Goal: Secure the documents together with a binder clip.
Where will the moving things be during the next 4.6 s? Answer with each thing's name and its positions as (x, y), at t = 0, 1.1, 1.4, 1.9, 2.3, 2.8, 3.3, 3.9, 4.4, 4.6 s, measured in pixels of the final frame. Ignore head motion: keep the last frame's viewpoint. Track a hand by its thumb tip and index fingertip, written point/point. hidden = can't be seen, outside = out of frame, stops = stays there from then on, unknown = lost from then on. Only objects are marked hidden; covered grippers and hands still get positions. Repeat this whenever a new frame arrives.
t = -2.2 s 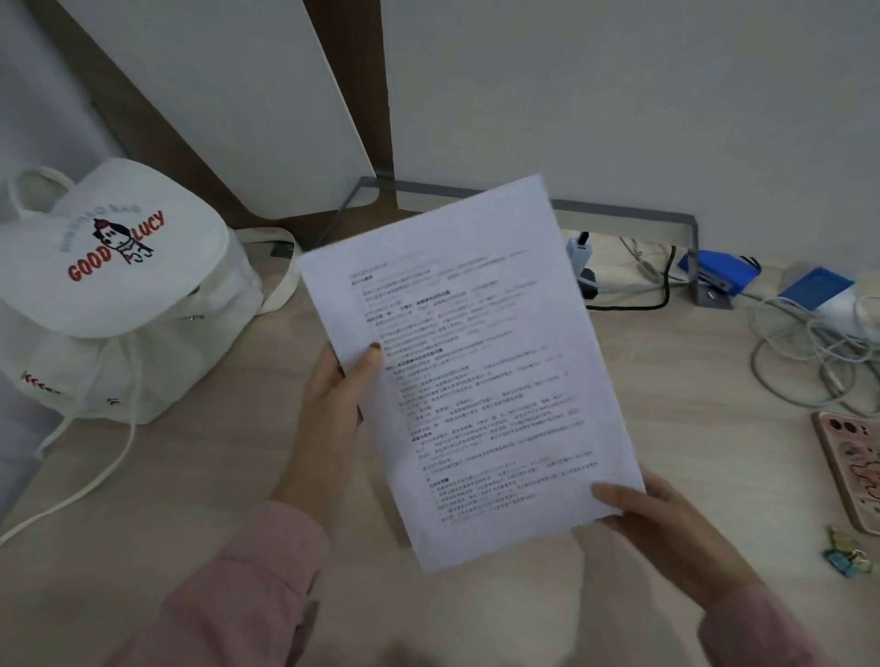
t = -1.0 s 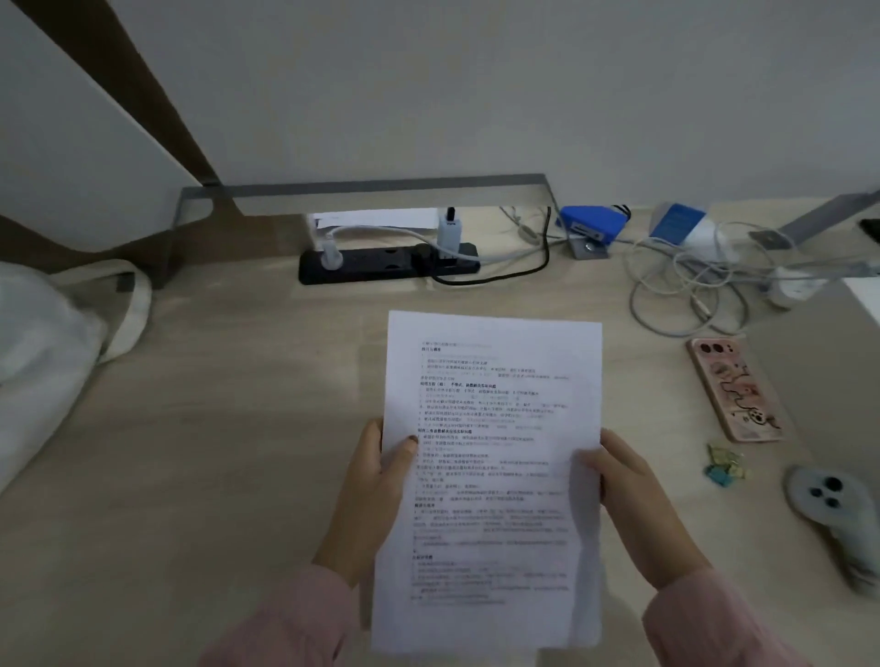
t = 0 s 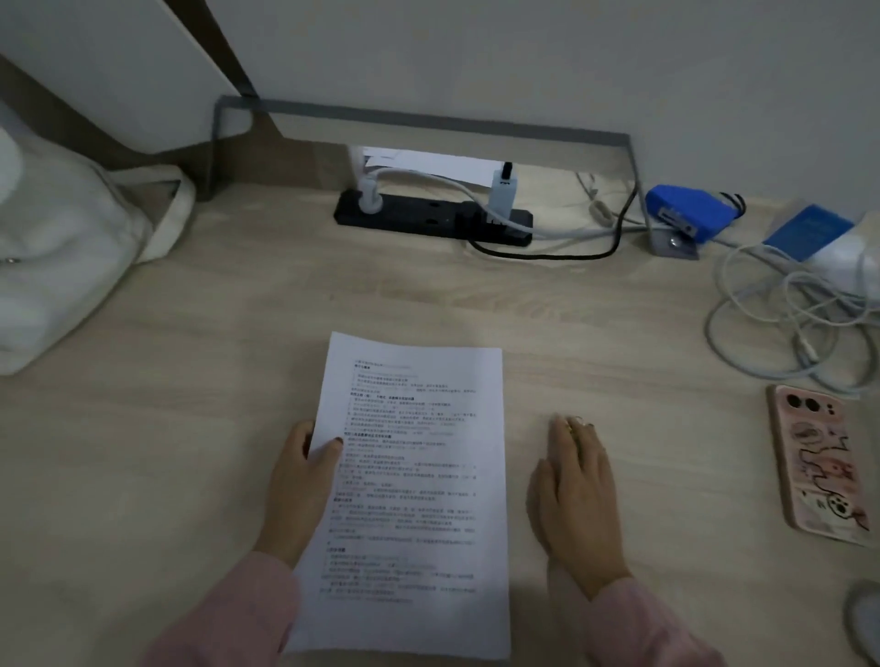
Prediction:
stack of printed documents: (408, 492) (425, 491) (425, 491) (425, 491) (425, 477) (419, 481) (416, 483) (413, 481) (401, 473) (406, 475)
yellow binder clip: hidden (302, 412) (317, 408) (348, 366) (356, 387) (369, 372) (440, 377) (442, 375) (321, 385) (323, 390)
left hand: (346, 437)/(343, 429) (282, 402)/(290, 429) (295, 396)/(296, 418) (277, 349)/(284, 323) (297, 363)/(307, 374) (308, 364)/(312, 349) (308, 384)/(309, 347) (313, 380)/(316, 348) (301, 373)/(306, 347) (302, 367)/(305, 366)
right hand: (551, 459)/(558, 426) (292, 401)/(287, 377) (307, 390)/(301, 396) (343, 343)/(338, 363) (354, 365)/(354, 389) (367, 357)/(361, 372) (437, 367)/(430, 366) (441, 362)/(436, 362) (327, 367)/(318, 382) (326, 370)/(321, 386)

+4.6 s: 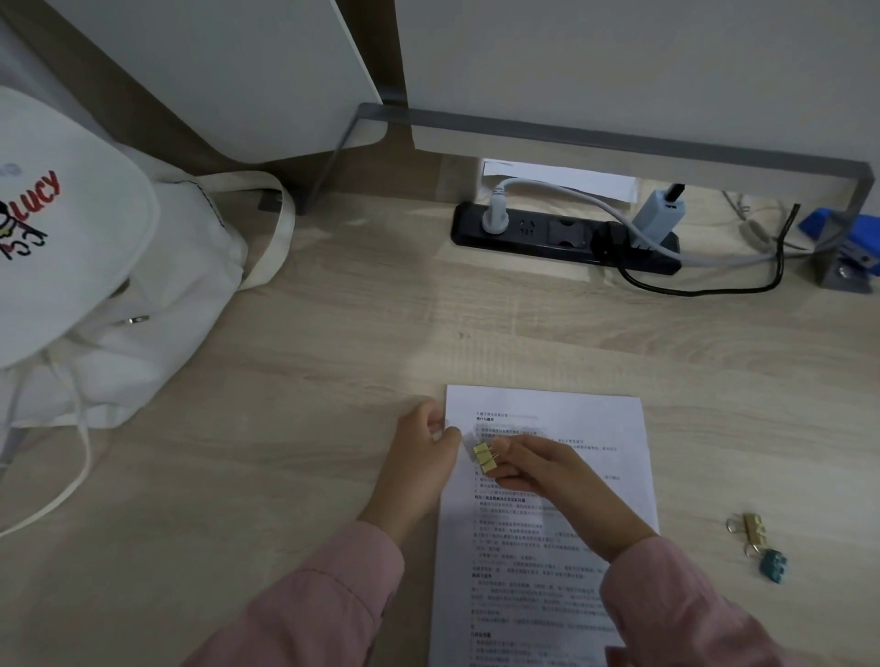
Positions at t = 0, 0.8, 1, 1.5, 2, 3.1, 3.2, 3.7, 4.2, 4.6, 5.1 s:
yellow binder clip: (484, 458) (482, 452) (497, 410) (465, 375) (466, 380) (478, 388) stops
yellow binder clip: (753, 528) (753, 528) (753, 528) (753, 528) (753, 528) (753, 528) (755, 523) (681, 440) (554, 420) (558, 387) (541, 384)
left hand: (452, 427)/(459, 427) (459, 407)/(458, 413) (457, 405)/(457, 414) (458, 398)/(460, 415) (454, 396)/(462, 395) (528, 454)/(509, 412) (529, 455)/(510, 411) (531, 448)/(522, 401) (552, 413)/(556, 425) (543, 385)/(533, 372) (525, 400)/(518, 378)
right hand: (494, 439)/(478, 451) (496, 438)/(481, 448) (506, 406)/(504, 411) (467, 369)/(473, 368) (468, 370)/(465, 374) (746, 529)/(775, 507) (735, 529)/(756, 512) (689, 435)/(676, 437) (560, 391)/(542, 409) (562, 378)/(554, 380) (534, 375)/(542, 375)

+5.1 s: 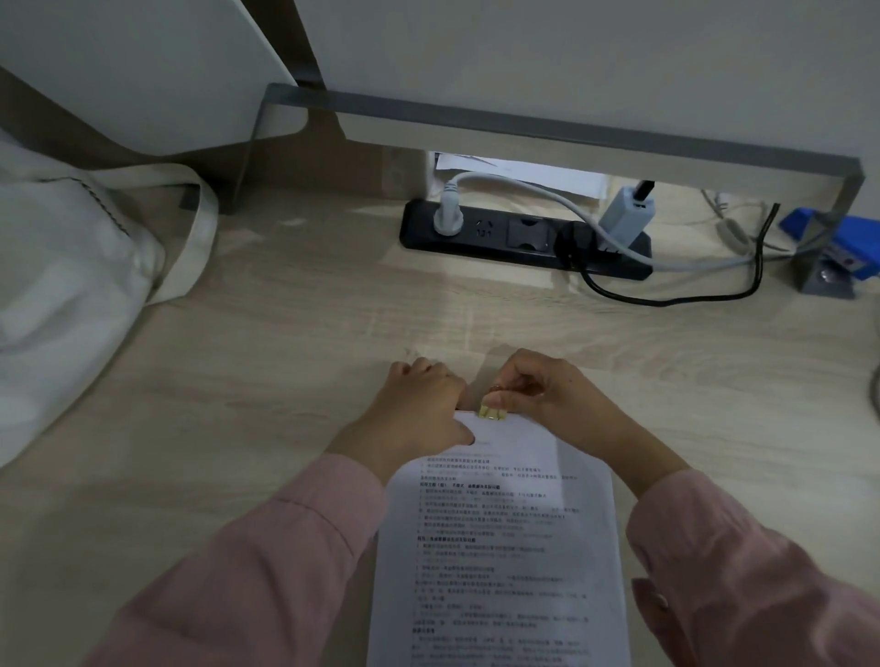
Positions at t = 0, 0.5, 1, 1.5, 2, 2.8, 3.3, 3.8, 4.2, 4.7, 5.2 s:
stack of printed documents: (498, 557) (498, 555) (494, 555) (505, 582) (505, 582) (496, 571) (494, 565) (496, 567) (496, 567) (498, 571) (459, 521)
yellow binder clip: (414, 425) (414, 425) (414, 425) (414, 425) (414, 425) (414, 425) (414, 425) (414, 425) (414, 425) (414, 425) (337, 369)
teal binder clip: hidden hidden hidden hidden (639, 510) (564, 430) (572, 417) (576, 423) (573, 430) (585, 432) (523, 330)
left hand: (477, 427)/(472, 400) (469, 410)/(472, 409) (469, 398)/(474, 395) (560, 434)/(544, 396) (554, 428)/(548, 407) (569, 436)/(551, 434) (554, 420)/(550, 416) (556, 433)/(557, 426) (555, 429)/(553, 424) (556, 424)/(554, 424) (473, 340)/(487, 314)
right hand: (484, 401)/(493, 400) (486, 401)/(487, 402) (536, 381)/(529, 380) (649, 546)/(670, 530) (637, 491)/(656, 515) (570, 418)/(562, 409) (559, 402)/(571, 403) (560, 406)/(570, 409) (557, 412)/(562, 416) (569, 407)/(564, 410) (534, 509)/(522, 470)

